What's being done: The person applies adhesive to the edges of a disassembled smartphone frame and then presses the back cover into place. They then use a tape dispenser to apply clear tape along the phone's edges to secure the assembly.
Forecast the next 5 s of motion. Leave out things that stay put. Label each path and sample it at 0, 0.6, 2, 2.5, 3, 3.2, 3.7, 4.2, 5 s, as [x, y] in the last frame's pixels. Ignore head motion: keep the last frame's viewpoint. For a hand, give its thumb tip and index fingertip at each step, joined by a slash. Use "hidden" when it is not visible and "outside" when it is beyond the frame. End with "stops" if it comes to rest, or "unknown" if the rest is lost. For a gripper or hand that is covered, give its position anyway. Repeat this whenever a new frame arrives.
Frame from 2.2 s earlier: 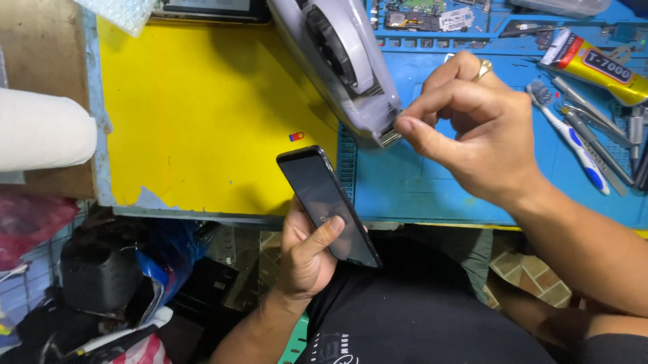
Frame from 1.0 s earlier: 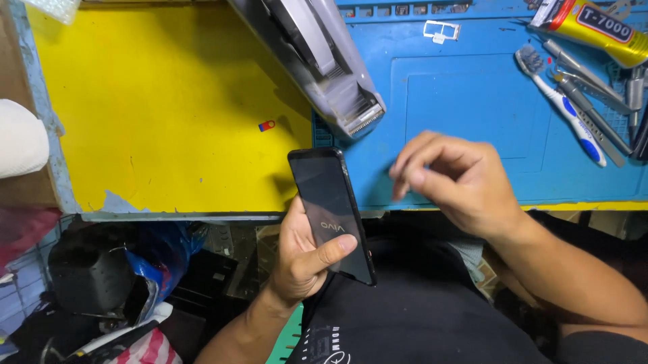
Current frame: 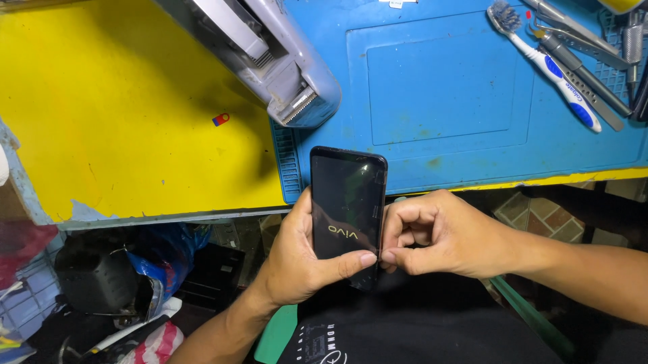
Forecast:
black Vivo smartphone: [347, 215] [354, 221] [489, 123] [487, 208] [343, 239] [296, 256] [296, 219] [290, 210] [289, 211]
small piece of clear tape: hidden hidden hidden hidden hidden hidden hidden [289, 96] [329, 125]
left hand: [371, 258]/[355, 192] [352, 208]/[363, 204] [500, 120]/[487, 94] [425, 227]/[398, 138] [337, 213]/[352, 207] [272, 197]/[304, 205] [278, 185]/[292, 162] [290, 188]/[284, 179] [293, 190]/[286, 184]
right hand: [385, 259]/[394, 262] [375, 256]/[375, 254] [577, 175]/[542, 141] [528, 223]/[540, 187] [413, 159]/[389, 138] [354, 115]/[337, 56] [317, 119]/[294, 81] [295, 103]/[298, 93] [334, 129]/[335, 125]

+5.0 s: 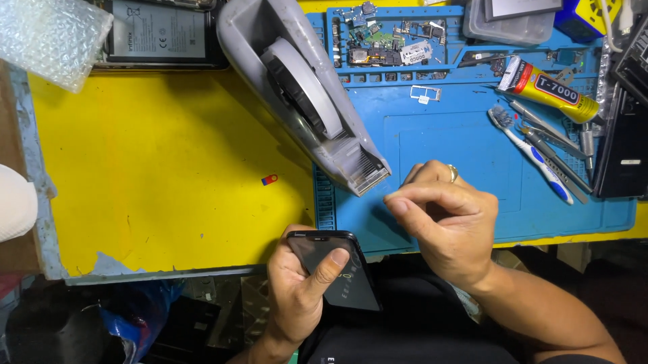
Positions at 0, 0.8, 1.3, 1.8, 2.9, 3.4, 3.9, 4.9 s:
black Vivo smartphone: [336, 270] [363, 279] [391, 283] [400, 294] [407, 303] [357, 303] [321, 273] [315, 274]
small piece of clear tape: [386, 197] [406, 259] [429, 275] [433, 285] [425, 320] hidden hidden hidden
small piece of clear tape: hidden hidden hidden hidden hidden hidden [358, 172] [378, 191]
left hand: [342, 251]/[330, 243] [384, 263]/[363, 253] [418, 277]/[389, 261] [422, 286]/[397, 270] [417, 337]/[400, 293] [376, 316]/[362, 292] [340, 266]/[323, 256] [338, 273]/[314, 267]
right hand: [390, 201]/[391, 197] [416, 261]/[418, 264] [434, 280]/[438, 281] [446, 288]/[441, 286] [425, 325]/[435, 321] [400, 195]/[385, 139] [363, 182]/[366, 174] [383, 201]/[383, 197]

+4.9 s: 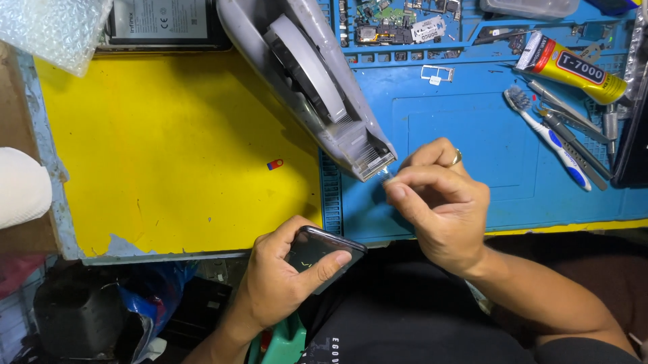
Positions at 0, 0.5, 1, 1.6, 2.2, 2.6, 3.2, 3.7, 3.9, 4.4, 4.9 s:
black Vivo smartphone: [322, 258] [337, 272] [350, 298] [354, 302] [365, 303] [381, 309] [368, 318] [390, 315] [418, 271] [465, 221] [438, 240]
small piece of clear tape: [387, 175] [399, 229] [392, 313] [392, 316] [398, 319] [399, 322] hidden hidden hidden hidden hidden
left hand: [345, 257]/[321, 251] [367, 285]/[339, 272] [385, 329]/[344, 293] [390, 325]/[353, 297] [396, 325]/[369, 308] [397, 340]/[386, 315] [355, 298]/[373, 291] [382, 284]/[403, 293] [405, 229]/[418, 227] [405, 173]/[465, 150] [455, 277]/[440, 254]
right hand: [391, 186]/[391, 182] [405, 226]/[401, 226] [414, 315]/[411, 313] [415, 319]/[407, 319] [414, 324]/[411, 324] [408, 324]/[408, 328] [384, 282]/[385, 259] [404, 256]/[399, 249] [475, 236]/[465, 243] [522, 231]/[481, 241] [467, 294]/[481, 267]

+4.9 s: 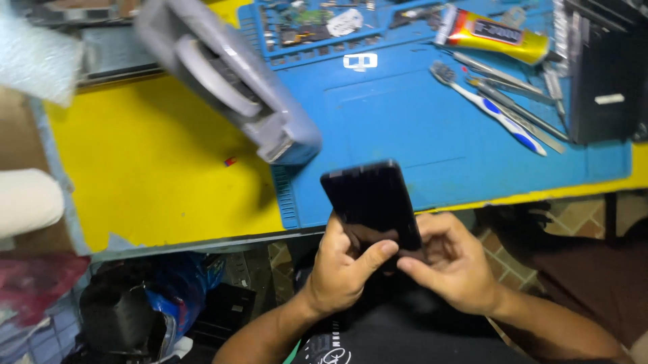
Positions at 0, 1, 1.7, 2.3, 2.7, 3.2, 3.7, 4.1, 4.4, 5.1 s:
black Vivo smartphone: [374, 215] [228, 196] [234, 199] [261, 219] [270, 229] [272, 231] [280, 241] [291, 255] [298, 260] [287, 227]
small piece of clear tape: hidden [274, 143] [303, 166] [307, 231] [299, 264] [301, 266] [302, 276] hidden hidden hidden
left hand: [388, 248]/[379, 229] [257, 219]/[229, 178] [268, 223]/[242, 196] [289, 252]/[266, 219] [288, 261]/[276, 222] [293, 266]/[277, 220] [278, 240]/[285, 219] [284, 245]/[302, 242] [299, 248]/[304, 244] [231, 260]/[291, 266]
right hand: [405, 265]/[415, 237] [273, 143]/[284, 142] [305, 166]/[306, 166] [309, 229]/[315, 236] [307, 268]/[310, 270] [310, 270]/[310, 271] [305, 279]/[305, 276] [289, 278]/[303, 257] [296, 281]/[302, 259] [324, 250]/[311, 216]

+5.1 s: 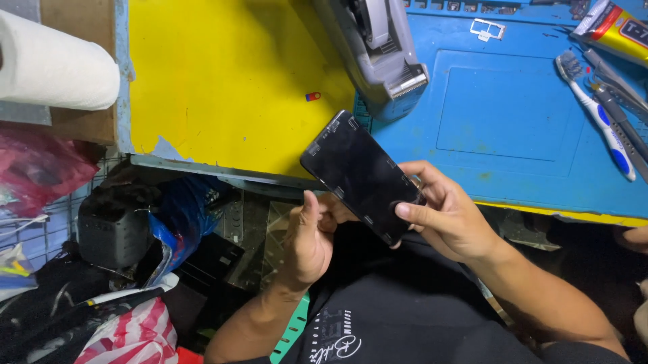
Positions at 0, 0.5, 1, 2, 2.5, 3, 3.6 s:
black Vivo smartphone: [362, 178] [379, 197] [404, 190] [418, 210] [408, 210] [412, 219] [504, 146]
left hand: [307, 192]/[363, 217] [294, 194]/[374, 219] [308, 195]/[389, 194] [391, 229]/[386, 220] [392, 211]/[394, 205] [413, 215]/[417, 195] [506, 155]/[523, 114]
right hand: [399, 210]/[390, 174] [412, 217]/[388, 187] [430, 211]/[391, 188] [411, 222]/[420, 191] [402, 224]/[414, 198] [506, 121]/[497, 128] [493, 32]/[506, 21]

